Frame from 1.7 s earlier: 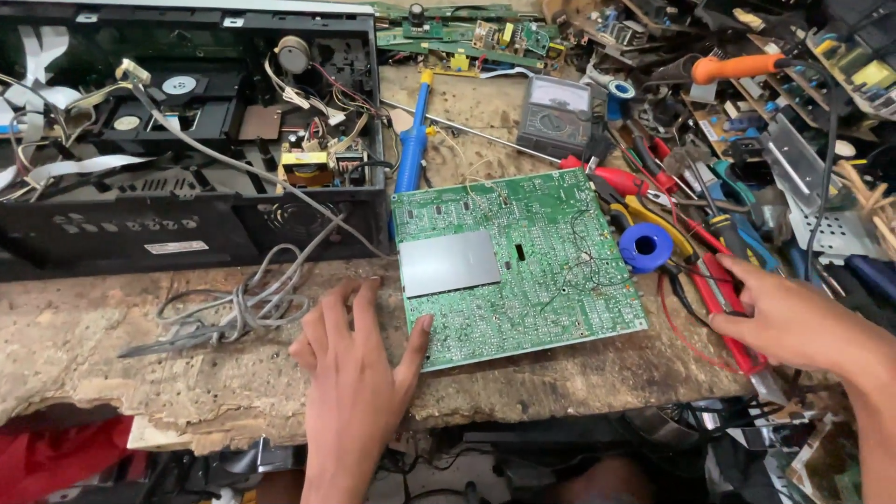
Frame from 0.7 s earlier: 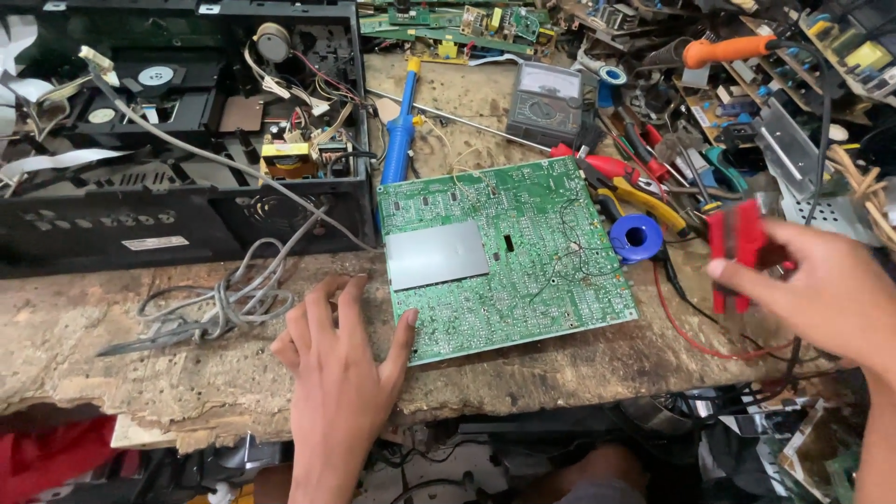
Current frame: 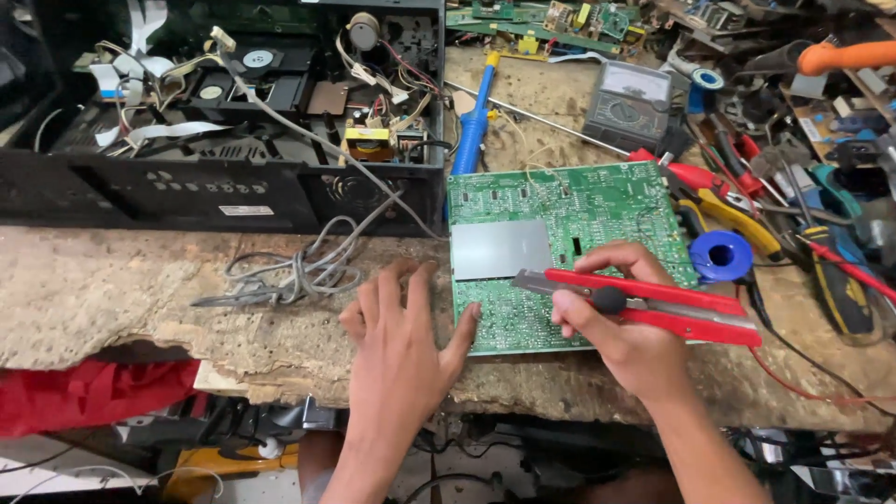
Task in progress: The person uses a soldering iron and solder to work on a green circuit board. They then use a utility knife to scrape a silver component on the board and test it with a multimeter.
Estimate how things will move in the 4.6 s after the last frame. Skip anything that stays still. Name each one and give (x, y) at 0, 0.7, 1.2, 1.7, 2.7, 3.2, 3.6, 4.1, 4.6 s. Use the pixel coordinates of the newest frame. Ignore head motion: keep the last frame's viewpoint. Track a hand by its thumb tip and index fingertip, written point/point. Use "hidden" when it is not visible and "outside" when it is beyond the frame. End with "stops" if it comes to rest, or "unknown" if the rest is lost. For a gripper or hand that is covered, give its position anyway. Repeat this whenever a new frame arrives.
red utility knife: (647, 304) (641, 309) (637, 313) (637, 316) (635, 321) (634, 322) (637, 322) (633, 322) (656, 287)
left hand: (475, 308)/(431, 274) (505, 231)/(532, 201) (482, 230)/(499, 208) (483, 229)/(500, 210) (486, 230)/(501, 214) (486, 228)/(504, 213) (488, 228)/(502, 213) (487, 228)/(504, 214) (480, 235)/(505, 217)
right hand: (558, 294)/(578, 274) (555, 284)/(559, 276) (552, 287)/(559, 286) (552, 285)/(560, 285) (551, 288)/(557, 286) (546, 290)/(552, 288) (548, 291)/(554, 290) (550, 290)/(556, 289) (568, 273)/(578, 264)

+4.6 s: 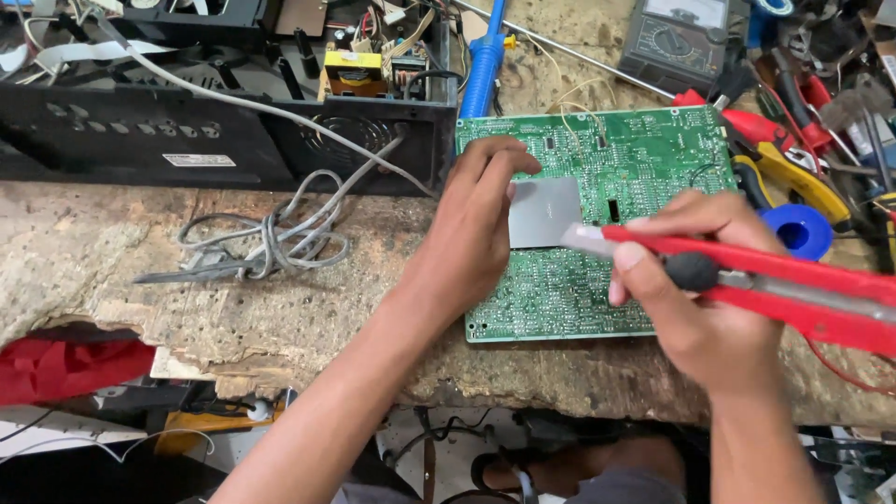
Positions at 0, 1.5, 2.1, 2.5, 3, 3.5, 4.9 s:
red utility knife: (749, 280) (705, 233) (705, 234) (701, 234) (705, 231) (707, 229) (849, 78)
left hand: (498, 197)/(531, 175) (494, 201)/(537, 171) (494, 203)/(536, 169) (489, 206)/(534, 170) (487, 207)/(532, 172) (492, 204)/(536, 172) (520, 190)/(555, 169)
right hand: (622, 254)/(635, 243) (581, 271)/(582, 252) (581, 271)/(585, 255) (575, 269)/(576, 251) (582, 266)/(585, 251) (583, 267)/(584, 250) (872, 117)/(886, 95)

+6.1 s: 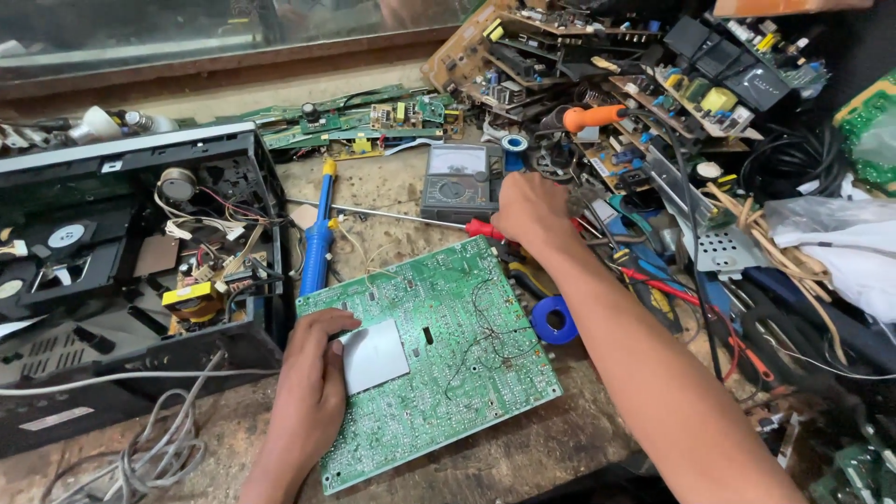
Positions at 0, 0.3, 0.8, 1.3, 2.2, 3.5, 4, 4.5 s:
grey analog multimeter: (458, 182) (463, 170) (471, 177) (485, 173) (483, 170) (437, 174) (429, 182) (429, 182)
red multimeter probe with lead: (672, 291) (672, 291) hidden hidden (597, 280) (731, 238) (661, 349) (323, 393)
black multimeter probe with lead: hidden (513, 216) (545, 224) (558, 241) (595, 309) (732, 334) (633, 328) (500, 389)
left hand: (334, 344)/(355, 329) (333, 344)/(352, 328) (404, 326)/(401, 293) (585, 243)/(548, 237) (497, 226)/(491, 173) (481, 201)/(447, 151) (654, 356)/(646, 340) (432, 309)/(460, 282)
right hand: (498, 220)/(513, 224) (508, 183)/(517, 181) (514, 160)/(508, 168) (545, 144)/(539, 165) (537, 208)/(531, 189) (630, 95)/(586, 95) outside/(642, 24) (511, 429)/(486, 433)

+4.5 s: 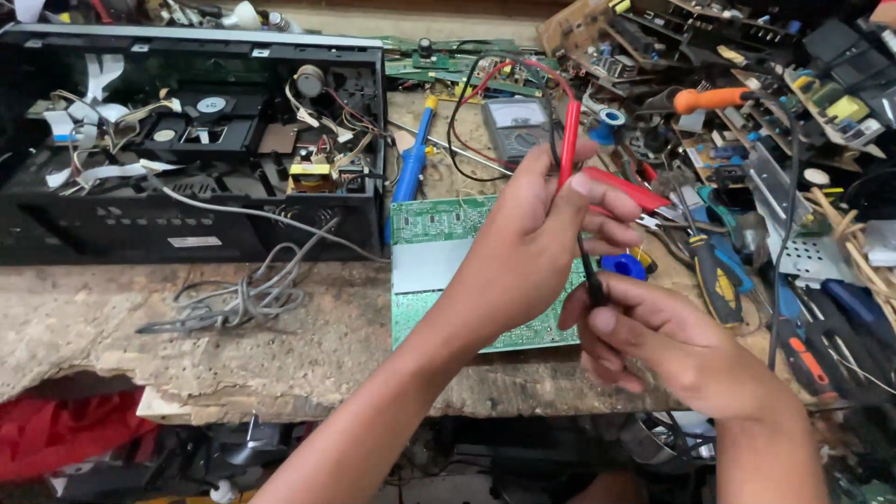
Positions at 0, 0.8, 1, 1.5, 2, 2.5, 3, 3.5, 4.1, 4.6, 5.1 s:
red multimeter probe with lead: (568, 144) (407, 176) (406, 177) (425, 203) (413, 210) (427, 189) stops
black multimeter probe with lead: (594, 284) (714, 71) (559, 164) (508, 188) (515, 194) (510, 196) stops
left hand: (585, 173)/(602, 167) (416, 177)/(419, 174) (426, 190)/(416, 184) (439, 209)/(438, 192) (436, 215)/(430, 202) (444, 194)/(440, 189) (425, 204)/(425, 196) (429, 204)/(428, 197) stops
right hand: (597, 316)/(568, 321) (729, 85)/(707, 97) (524, 171)/(529, 165) (483, 196)/(480, 188) (484, 210)/(492, 200) (481, 207)/(490, 198) (475, 208)/(481, 205) stops

